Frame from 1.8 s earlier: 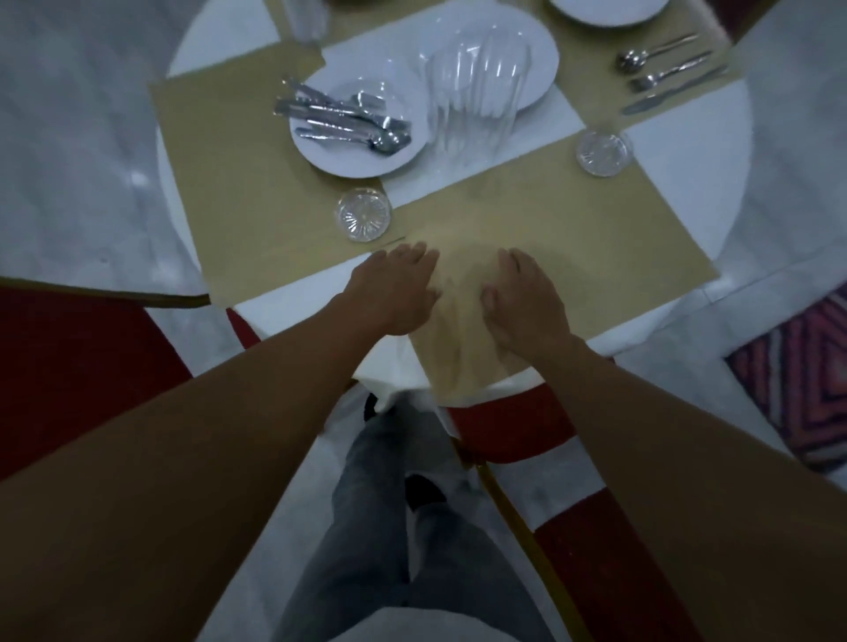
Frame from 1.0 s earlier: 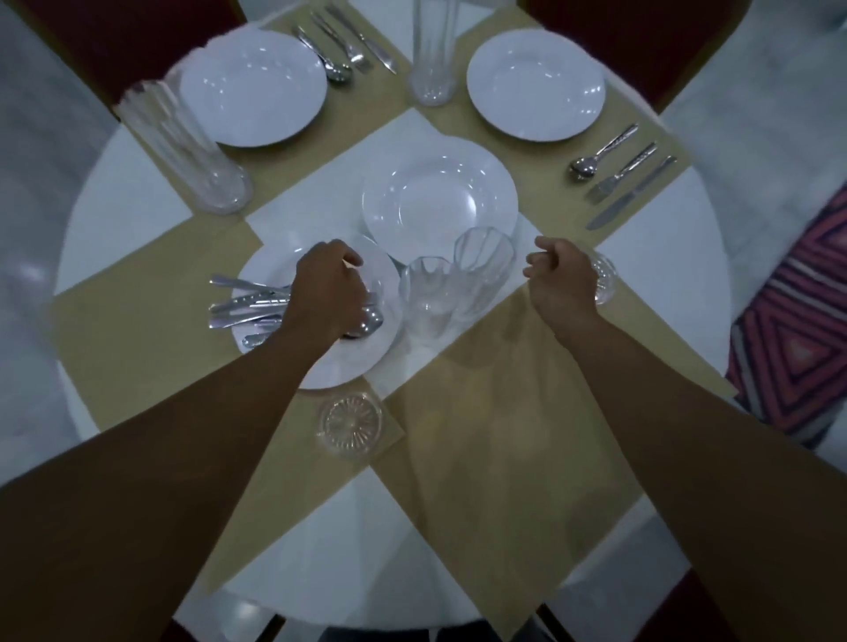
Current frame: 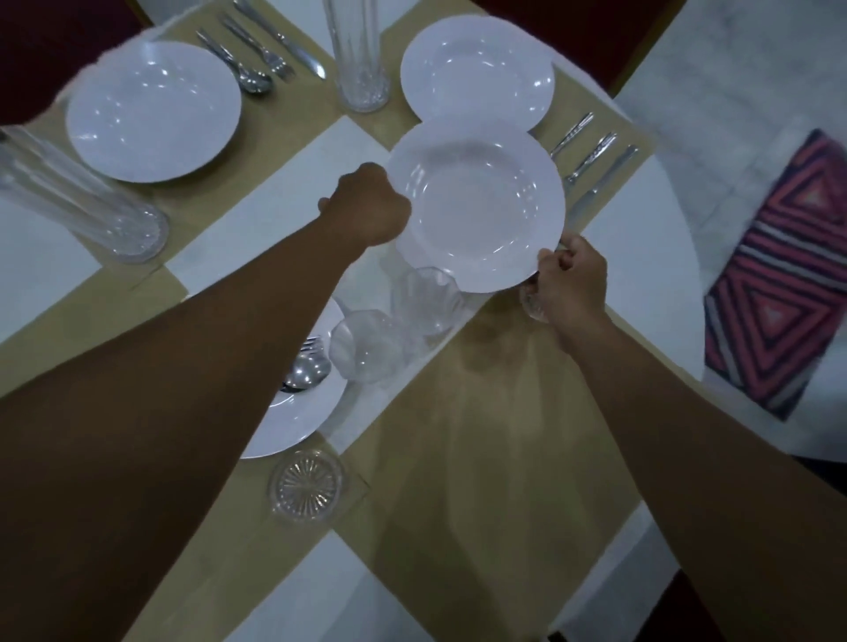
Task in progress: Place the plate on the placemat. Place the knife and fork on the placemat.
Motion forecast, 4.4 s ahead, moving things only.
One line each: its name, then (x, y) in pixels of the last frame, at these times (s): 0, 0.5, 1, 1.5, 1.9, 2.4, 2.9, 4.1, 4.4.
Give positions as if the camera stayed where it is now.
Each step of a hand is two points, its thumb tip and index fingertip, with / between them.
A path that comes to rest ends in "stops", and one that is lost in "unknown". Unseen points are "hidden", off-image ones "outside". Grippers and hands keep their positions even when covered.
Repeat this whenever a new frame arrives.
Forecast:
white plate: (474, 203) (623, 266) (589, 402) (557, 428) stops
silver fork: hidden hidden hidden (230, 364) (230, 364) (230, 364) (230, 364) (239, 360) (232, 347)
left hand: (391, 200)/(380, 182) (556, 264)/(549, 258) (515, 410)/(513, 379) (466, 443)/(465, 413) (464, 448)/(461, 418) (457, 462)/(446, 426) (339, 494)/(347, 462) (231, 350)/(239, 347) (228, 341)/(232, 347)
right hand: (545, 251)/(539, 242) (698, 338)/(685, 308) (674, 461)/(669, 445) (650, 480)/(646, 461) (645, 482)/(635, 459) (653, 479)/(661, 456) (495, 525)/(479, 516) (267, 428)/(251, 417) (263, 410)/(251, 399)

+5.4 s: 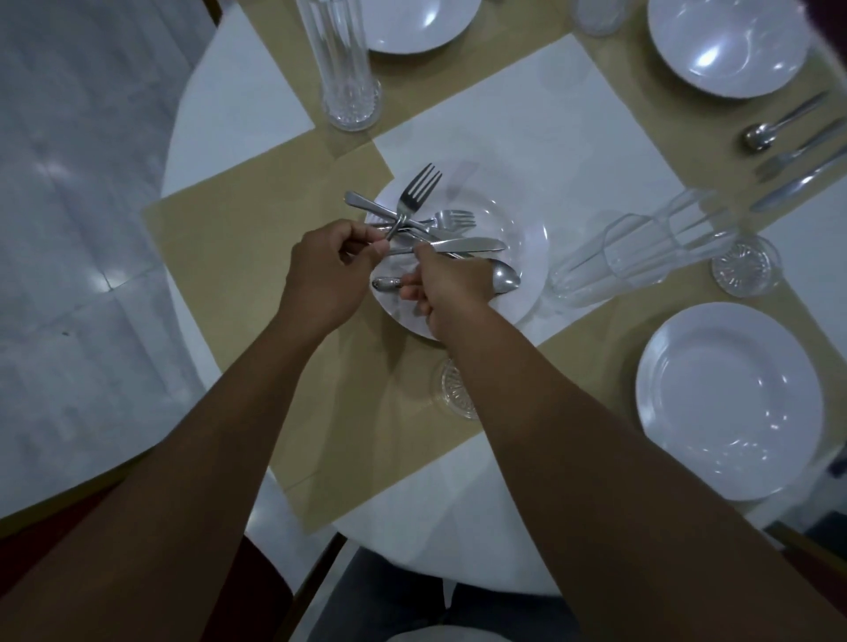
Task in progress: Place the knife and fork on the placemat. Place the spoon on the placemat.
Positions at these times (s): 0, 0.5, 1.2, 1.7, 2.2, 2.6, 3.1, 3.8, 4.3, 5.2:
silver table knife: (443, 248) (444, 254) (529, 435) (576, 514) (562, 509) stops
silver fork: (394, 225) (390, 225) (460, 383) (500, 497) (499, 510) (504, 513) (603, 516) (589, 499) stops
left hand: (383, 242)/(383, 238) (383, 235)/(384, 236) (464, 401)/(467, 403) (509, 515)/(512, 513) (508, 530)/(508, 525) (513, 532)/(512, 526) (612, 523)/(609, 530) (602, 513)/(602, 513) (486, 465)/(480, 449) (427, 414)/(391, 346)
right hand: (421, 249)/(413, 271) (423, 254)/(413, 274) (537, 442)/(527, 449) (581, 527)/(579, 520) (571, 523)/(563, 516) (574, 524)/(565, 510) (656, 474)/(640, 461) (665, 471)/(649, 456) (625, 459)/(604, 448) (466, 276)/(452, 268)

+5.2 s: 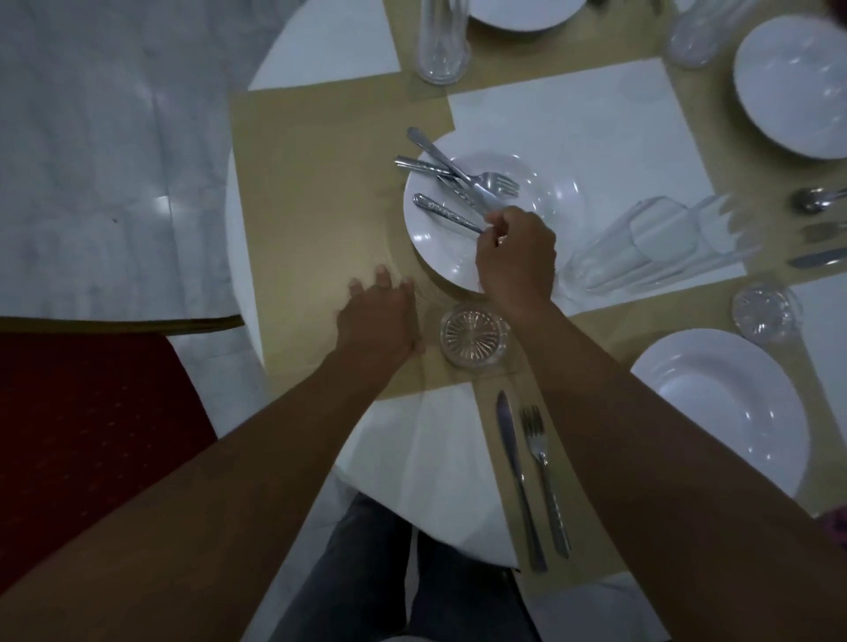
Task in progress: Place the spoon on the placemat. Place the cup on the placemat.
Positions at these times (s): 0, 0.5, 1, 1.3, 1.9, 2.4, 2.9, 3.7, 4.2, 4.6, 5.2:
silver spoon: (479, 209) (478, 215) (486, 224) (569, 355) (618, 450) (583, 465) (582, 467) stops
tall clear glass: (688, 241) (688, 241) (688, 241) (688, 241) (688, 241) (688, 241) (688, 241) (688, 241) (688, 241) (724, 246) outside
left hand: (418, 349)/(405, 279) (423, 346)/(405, 276) (418, 349)/(406, 277) (426, 356)/(397, 306) (498, 467)/(481, 417) (512, 484)/(486, 410) (512, 486)/(486, 410) (604, 366)/(592, 358) (594, 367)/(587, 337) (587, 354)/(584, 340) (598, 377)/(592, 352)
right hand: (494, 227)/(484, 218) (491, 218)/(488, 222) (494, 255)/(498, 245) (582, 343)/(588, 348) (643, 474)/(654, 471) (604, 496)/(598, 486) (604, 496)/(597, 497) (719, 376)/(705, 361) (646, 294)/(702, 245) (675, 278)/(725, 236) (803, 311)/outside

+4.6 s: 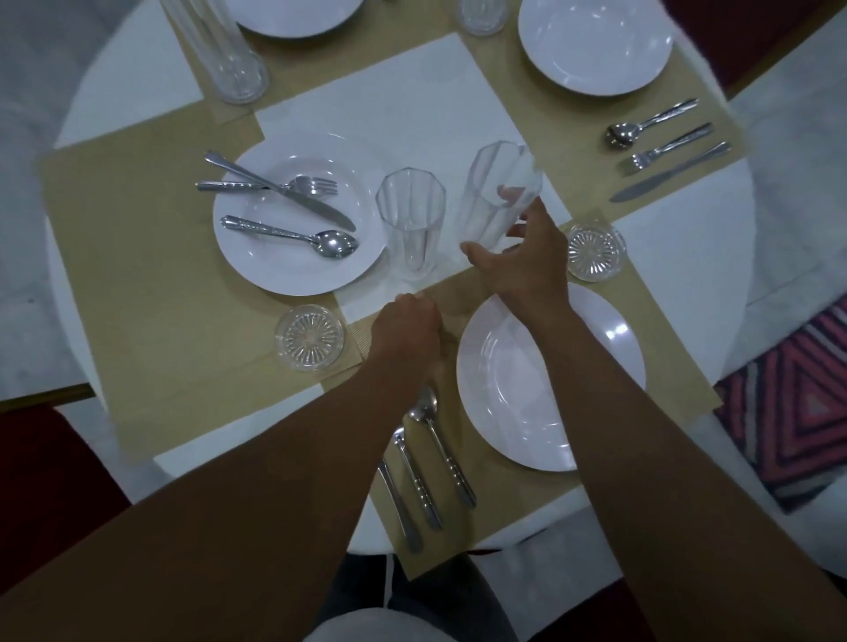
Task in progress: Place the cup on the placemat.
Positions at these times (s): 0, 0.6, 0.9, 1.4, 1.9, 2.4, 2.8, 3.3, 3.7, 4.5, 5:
tall clear glass: (496, 203) (639, 220) stops
left hand: (424, 332)/(424, 319) (438, 351)/(431, 329) (439, 353)/(432, 334) (438, 353)/(429, 334) (436, 333)/(436, 333) (464, 363)/(463, 325) (463, 370)/(461, 328) (424, 360)/(423, 337) (382, 494)/(360, 435) (412, 531)/(370, 445) (382, 507)/(350, 443)
right hand: (465, 242)/(504, 192) (592, 246)/(644, 210) (590, 252)/(641, 217) (589, 254)/(636, 228) (633, 310)/(670, 281) (635, 394)/(653, 365) (638, 385)/(651, 354) (601, 389)/(617, 358) (422, 474)/(416, 463) (417, 473)/(414, 461) (452, 472)/(449, 465)

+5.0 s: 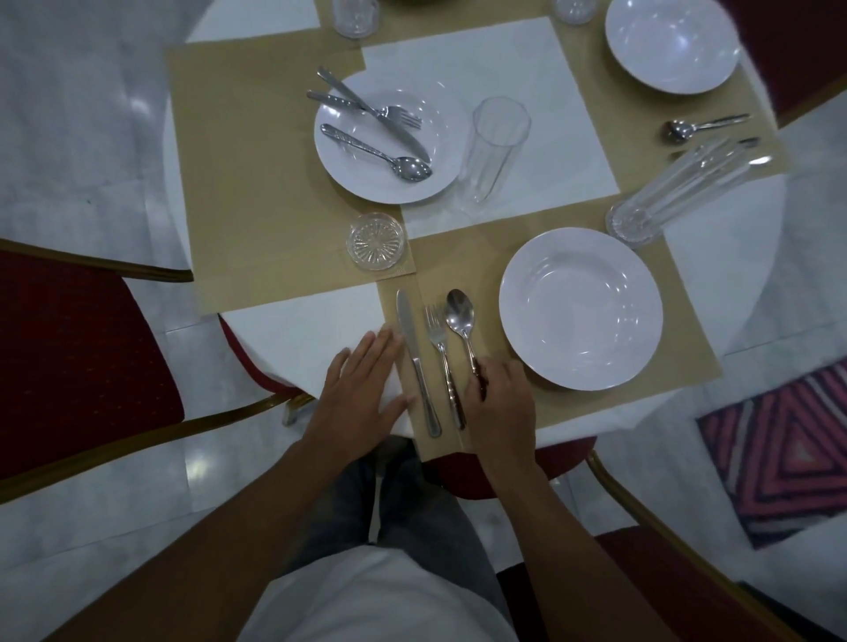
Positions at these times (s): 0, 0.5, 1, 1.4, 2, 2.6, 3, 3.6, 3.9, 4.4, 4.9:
left hand: (413, 391)/(395, 333) (411, 392)/(394, 333) (431, 394)/(407, 331) (433, 397)/(407, 332) (418, 382)/(402, 330) (403, 381)/(392, 329) (404, 380)/(394, 327) (403, 380)/(392, 326) (403, 381)/(392, 327) (405, 381)/(392, 326) (362, 360)/(362, 315)
right hand: (478, 374)/(476, 370) (488, 382)/(486, 377) (448, 385)/(448, 378) (441, 382)/(443, 373) (489, 390)/(485, 380) (482, 388)/(485, 373) (483, 386)/(484, 373) (486, 388)/(487, 376) (485, 387)/(486, 376) (486, 389)/(486, 383) (410, 372)/(407, 360)

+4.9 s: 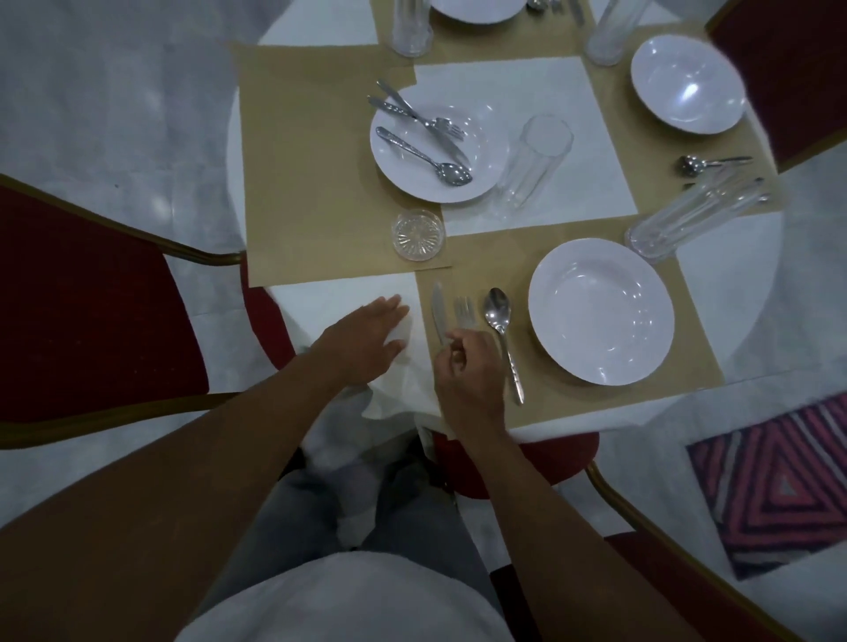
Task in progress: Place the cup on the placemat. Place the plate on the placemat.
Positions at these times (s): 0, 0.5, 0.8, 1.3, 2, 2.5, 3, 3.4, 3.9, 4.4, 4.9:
white plate with cutlery: (439, 143) (439, 143) (439, 143) (439, 143) (439, 143) (439, 143) (439, 143) (439, 143) (441, 140) (403, 141) (346, 151)
left hand: (403, 337)/(405, 298) (281, 303)/(297, 263) (229, 291)/(253, 253) (207, 219)/(242, 195) (171, 118)/(218, 107) (214, 83)/(258, 85) (316, 59)/(353, 71) (392, 48)/(428, 53) (430, 64)/(468, 68) (379, 64)/(405, 77) (313, 77)/(341, 83)
right hand: (449, 350)/(447, 339) (318, 316)/(334, 286) (253, 315)/(275, 283) (224, 234)/(265, 222) (206, 167)/(247, 168) (233, 129)/(260, 142) (328, 122)/(344, 138) (374, 146)/(384, 174) (377, 160)/(394, 188) (342, 170)/(366, 188) (292, 188)/(319, 203)

